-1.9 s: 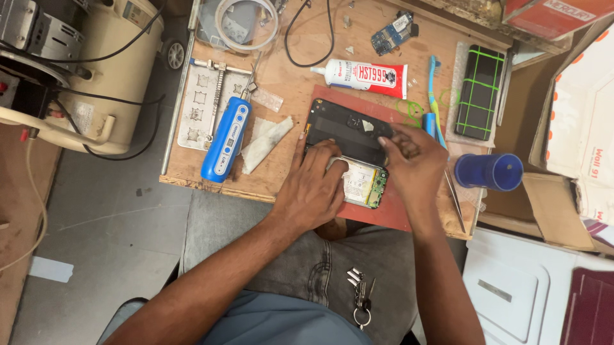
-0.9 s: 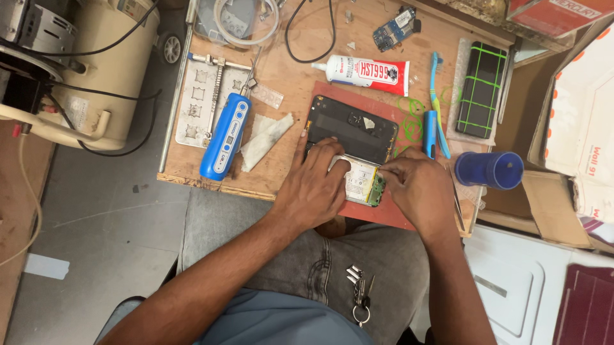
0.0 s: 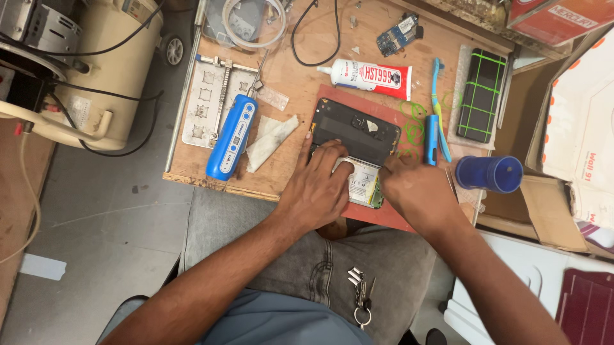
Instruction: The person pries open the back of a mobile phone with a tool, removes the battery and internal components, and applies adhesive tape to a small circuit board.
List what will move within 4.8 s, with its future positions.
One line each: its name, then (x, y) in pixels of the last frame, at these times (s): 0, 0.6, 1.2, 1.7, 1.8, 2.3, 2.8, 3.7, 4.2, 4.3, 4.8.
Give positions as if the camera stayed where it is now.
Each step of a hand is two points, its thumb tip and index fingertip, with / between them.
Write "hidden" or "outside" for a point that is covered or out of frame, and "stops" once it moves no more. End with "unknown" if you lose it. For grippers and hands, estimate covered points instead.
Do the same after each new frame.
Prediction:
opened phone body with white battery: (354, 180) (354, 180) (354, 180) (354, 180) (354, 180) (354, 180) (354, 180) (358, 184) (367, 187) (370, 188) (384, 147)
small green circuit board: (378, 193) (378, 193) (382, 189) (401, 172) (403, 171) (429, 193) (420, 202) hidden hidden hidden hidden
small black plastic phone bracket: (364, 125) (364, 125) (364, 125) (364, 125) (364, 125) (364, 125) (364, 125) (364, 125) (374, 125) (372, 124) (340, 61)
left hand: (344, 181)/(347, 168) (346, 179)/(347, 167) (346, 184)/(348, 168) (347, 188)/(353, 163) (348, 188)/(353, 160) (351, 193)/(358, 160) (354, 192)/(356, 165) (325, 162)/(324, 135) (361, 129)/(360, 127) (357, 129)/(354, 127) (323, 79)/(320, 75)
right hand: (395, 183)/(393, 180) (400, 184)/(404, 166) (385, 187)/(394, 172) (395, 180)/(406, 169) (400, 177)/(410, 166) (434, 191)/(441, 172) (398, 195)/(405, 177) (366, 212)/(393, 167) (375, 217)/(399, 173) (379, 218)/(405, 174) (394, 180)/(420, 136)

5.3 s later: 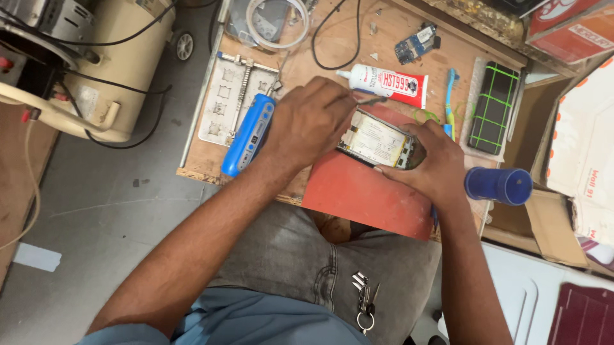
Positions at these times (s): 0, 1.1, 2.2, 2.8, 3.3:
opened phone body with white battery: (375, 142) (365, 132) outside outside outside
flat black phone panel: (387, 117) (363, 128) hidden hidden hidden
small black plastic phone bracket: (369, 101) outside stops
left hand: (349, 115)/(350, 105) (350, 174)/(356, 157) (341, 169)/(353, 151) (343, 164)/(351, 146) (345, 162)/(355, 143)
right hand: (380, 171)/(405, 129) (372, 163)/(390, 119) outside outside outside

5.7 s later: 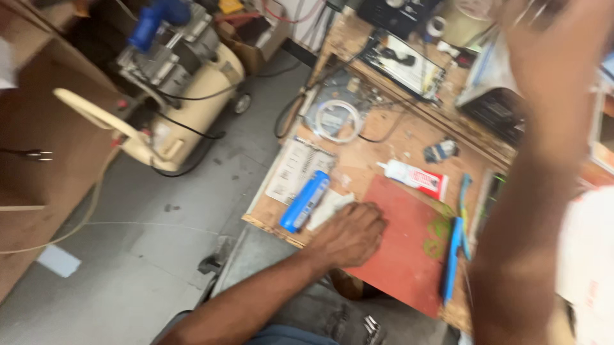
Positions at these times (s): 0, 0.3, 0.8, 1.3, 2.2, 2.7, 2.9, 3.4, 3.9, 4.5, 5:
small green circuit board: hidden (400, 221) (411, 249) (407, 244) (403, 241) (402, 243) (401, 245) (392, 246) (410, 246) stops
roll of white adhesive tape: (338, 122) (338, 122) (338, 122) (338, 122) (338, 122) (338, 122) (338, 122) (338, 122) (366, 129) (417, 238) (427, 264)
left hand: (381, 241)/(386, 224) (374, 237)/(381, 221) (382, 247)/(392, 229) (380, 241)/(387, 229) (374, 236)/(383, 222) (377, 239)/(384, 226) (378, 242)/(385, 230) (350, 172)/(354, 159) (369, 155)/(363, 151) (413, 252)/(415, 223) (402, 255)/(401, 245)

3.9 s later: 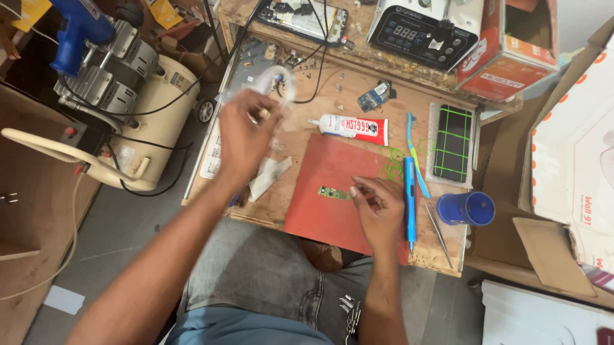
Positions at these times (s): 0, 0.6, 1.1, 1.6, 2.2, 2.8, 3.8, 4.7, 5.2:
roll of white adhesive tape: (272, 91) (347, 183) (367, 207) (361, 200) (349, 214) (354, 188) (295, 141) stops
strip of white tape: hidden hidden (317, 182) (319, 163) (292, 162) (246, 115) (310, 203) (339, 240) (341, 241)
left hand: (283, 115)/(276, 113) (325, 193)/(318, 163) (325, 201)/(323, 192) (297, 144)/(294, 145) (265, 113)/(259, 119) (227, 93)/(217, 98) (320, 190)/(318, 183) (334, 209)/(339, 203) (335, 213)/(338, 213)
right hand: (350, 191)/(354, 178) (352, 212)/(352, 204) (395, 213)/(383, 201) (375, 209)/(377, 182) (349, 234)/(354, 230) (344, 222)/(349, 218) (324, 196)/(327, 190) (346, 208)/(348, 199) (346, 212)/(349, 202)

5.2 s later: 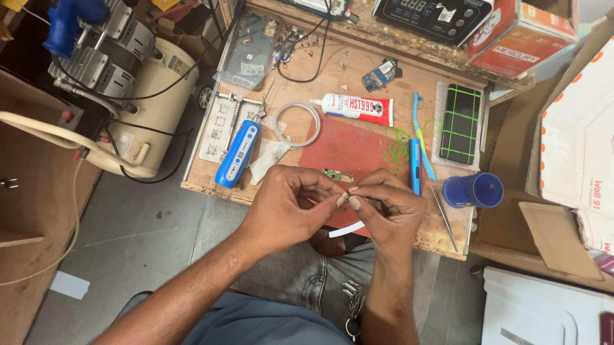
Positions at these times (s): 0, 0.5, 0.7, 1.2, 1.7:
left hand: (340, 199)/(343, 199) (341, 199)/(344, 197) (344, 246)/(344, 223) (283, 311)/(309, 232) (198, 259)/(245, 180)
right hand: (351, 200)/(355, 189) (351, 199)/(354, 189) (360, 193)/(363, 185) (355, 189)/(357, 182) (354, 183)/(355, 176)

